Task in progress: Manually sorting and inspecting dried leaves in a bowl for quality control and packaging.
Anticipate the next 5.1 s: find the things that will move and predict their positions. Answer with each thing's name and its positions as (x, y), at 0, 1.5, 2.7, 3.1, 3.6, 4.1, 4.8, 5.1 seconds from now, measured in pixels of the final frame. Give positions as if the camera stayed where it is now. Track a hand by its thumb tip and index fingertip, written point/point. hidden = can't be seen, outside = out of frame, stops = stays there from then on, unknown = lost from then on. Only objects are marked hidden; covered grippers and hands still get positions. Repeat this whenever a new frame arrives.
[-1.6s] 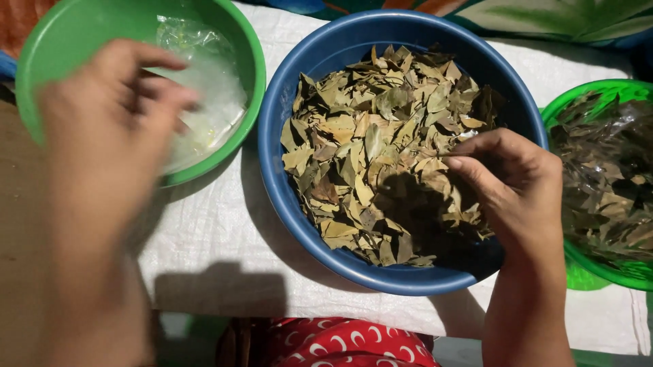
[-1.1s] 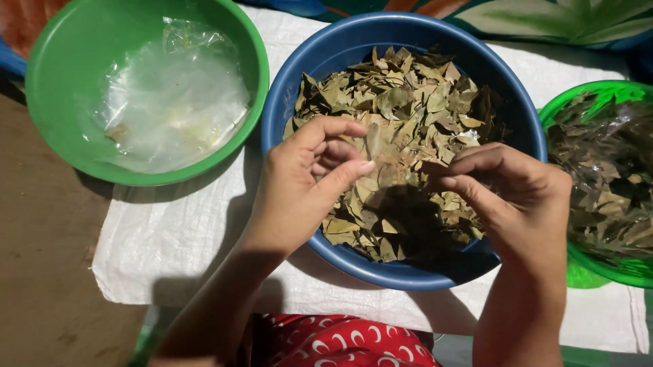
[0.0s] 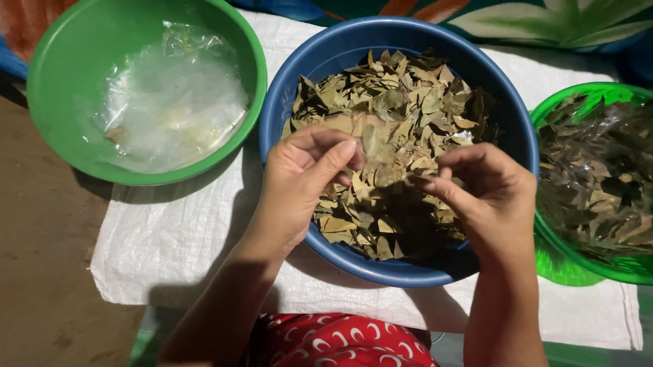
small clear plastic bag: (384, 166) (389, 167) (381, 176) (391, 171) (371, 157) (381, 158) stops
small dried leaf piece: (421, 180) (443, 153) (420, 173) (404, 166) (429, 129) (414, 131) (409, 162) (422, 146)
left hand: (353, 151)/(353, 145) (362, 155)/(371, 150) (376, 166)/(384, 166) (382, 183)/(387, 172) (358, 150)/(371, 166) (369, 159)/(376, 166) (369, 163)/(375, 160) (364, 161)/(368, 159)
right hand: (424, 184)/(440, 162) (473, 170)/(449, 157) (416, 171)/(418, 165) (406, 169)/(415, 159) (439, 119)/(479, 112) (424, 118)/(454, 116) (427, 158)/(442, 151) (428, 143)/(464, 136)

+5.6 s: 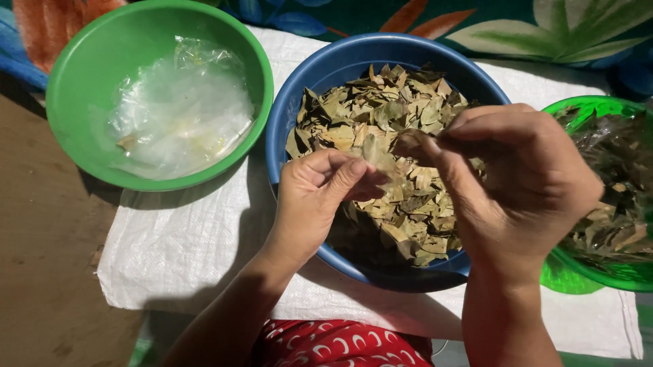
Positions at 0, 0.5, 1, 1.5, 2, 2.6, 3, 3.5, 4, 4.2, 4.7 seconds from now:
small clear plastic bag: (380, 167) (377, 169) (377, 176) (382, 182) (374, 171) (354, 172) (378, 168) (392, 179) (384, 172) (386, 173) (380, 174)
small dried leaf piece: (409, 144) (400, 167) (379, 169) hidden hidden hidden hidden hidden hidden hidden hidden
dark brown dried leaf: hidden hidden hidden hidden hidden hidden (430, 138) (421, 146) (449, 142) (431, 149) (408, 169)
left hand: (366, 167)/(370, 164) (362, 165)/(369, 163) (377, 180)/(385, 169) (380, 185)/(386, 177) (356, 168)/(355, 164) (347, 170)/(344, 138) (361, 170)/(361, 140) (379, 180)/(376, 170) (366, 169)/(368, 164) (365, 168)/(368, 167) (360, 166)/(363, 165)
right hand: (425, 132)/(457, 134) (397, 163)/(423, 159) (390, 165)/(396, 165) (408, 176)/(402, 149) (415, 176)/(427, 138) (370, 177)/(351, 169) (440, 146)/(431, 120) (422, 160)/(434, 155) (454, 143)/(484, 127) (439, 144)/(465, 145) (408, 169)/(424, 173)

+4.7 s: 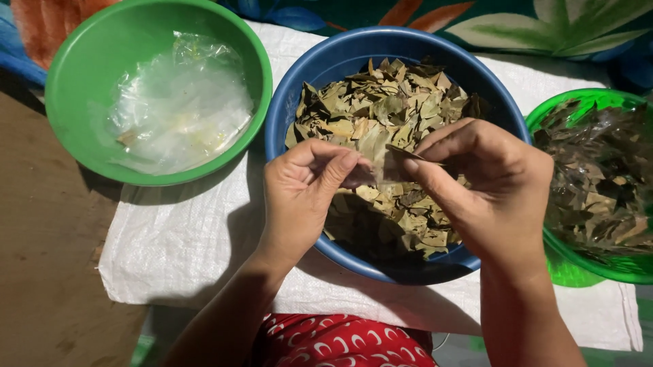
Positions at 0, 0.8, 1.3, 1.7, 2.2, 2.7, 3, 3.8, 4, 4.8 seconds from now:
small clear plastic bag: (377, 166) (381, 174) (378, 172) (379, 173) (387, 183) (393, 181) (380, 183) (386, 187) stops
dark brown dried leaf: (405, 161) (416, 157) (449, 155) (421, 164) (399, 176) (427, 165) (438, 152) (416, 175) (407, 188) (395, 190)
left hand: (357, 158)/(360, 158) (365, 166)/(370, 167) (361, 167)/(365, 167) (364, 166)/(367, 170) (382, 191)/(380, 178) (380, 182)/(379, 170) (372, 178)/(376, 182) (375, 186)/(381, 176) (384, 195)/(382, 179) (385, 198)/(382, 175)
right hand: (405, 161)/(422, 165) (429, 151)/(452, 166) (457, 150)/(491, 158) (428, 158)/(457, 170) (400, 177)/(414, 165) (417, 167)/(430, 155) (451, 152)/(438, 143) (433, 183)/(447, 170) (429, 196)/(433, 186) (431, 211)/(429, 155)

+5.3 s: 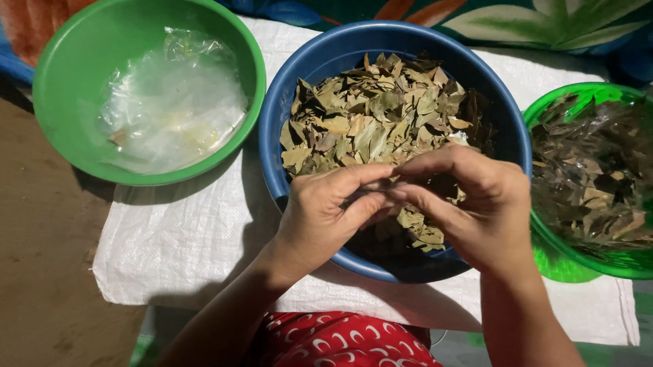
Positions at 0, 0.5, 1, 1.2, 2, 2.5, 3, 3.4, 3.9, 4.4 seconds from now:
small clear plastic bag: (380, 191) (380, 195) (391, 176) (377, 165) (370, 159) (373, 180) (383, 183) (382, 183) (378, 176) (367, 161)
olive green dried leaf: hidden hidden hidden hidden (407, 117) (444, 125) (443, 132) (412, 154) (392, 164) hidden
left hand: (390, 197)/(389, 165) (404, 206)/(392, 148) (400, 183)/(400, 168) (375, 160)/(378, 157) (357, 162)/(358, 156) (370, 172)/(374, 160) (378, 181)/(382, 163) (379, 183)/(384, 164) (376, 172)/(377, 159) (364, 171)/(364, 157)
right hand: (393, 196)/(401, 175) (398, 196)/(402, 190) (420, 173)/(420, 175) (456, 141)/(431, 131) (411, 111)/(408, 109) (441, 127)/(479, 116) (447, 126)/(470, 108) (426, 150)/(425, 142) (410, 161)/(409, 160) (448, 136)/(441, 119)

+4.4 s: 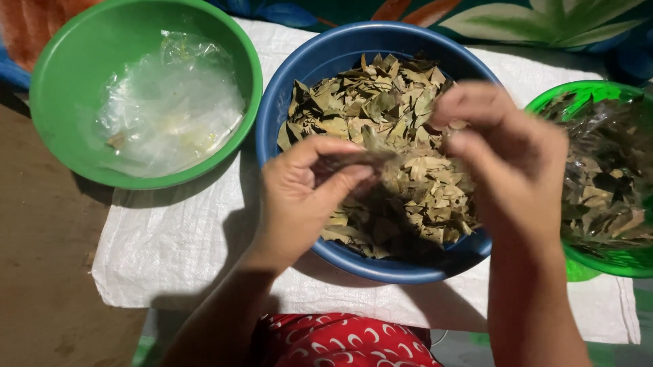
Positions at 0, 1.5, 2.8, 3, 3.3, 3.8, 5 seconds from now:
small clear plastic bag: (365, 163) (372, 174) (375, 183) (376, 185) (380, 190) (380, 184) (358, 166)
dark olive dried leaf: hidden (461, 123) (398, 177) (401, 180) (400, 186) (394, 179) hidden
left hand: (362, 172)/(362, 159) (381, 187)/(380, 159) (395, 204)/(389, 158) (395, 207)/(392, 157) (400, 208)/(396, 152) (395, 202)/(397, 166) (367, 180)/(366, 167)
right hand: (445, 137)/(438, 120) (456, 131)/(473, 129) (410, 186)/(410, 173) (426, 183)/(415, 170) (417, 189)/(421, 144) (404, 176)/(420, 179) (442, 160)/(434, 152)

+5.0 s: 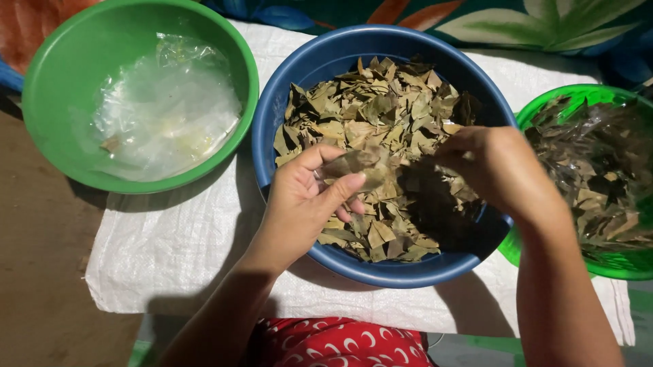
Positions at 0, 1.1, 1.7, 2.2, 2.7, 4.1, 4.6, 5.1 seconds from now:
small clear plastic bag: (354, 169) (370, 182) (372, 186) (375, 198) (378, 206) (586, 154) (604, 182) (622, 210)
left hand: (364, 183)/(362, 171) (385, 207)/(385, 172) (387, 206)/(390, 170) (399, 219)/(398, 168) (393, 226)/(400, 159) (355, 226)/(350, 194) (344, 219)/(341, 189) (346, 221)/(341, 192)
right hand: (439, 163)/(431, 155) (414, 191)/(412, 174) (411, 192)/(414, 180) (400, 203)/(394, 181) (380, 214)/(397, 211) (577, 156)/(578, 146) unknown

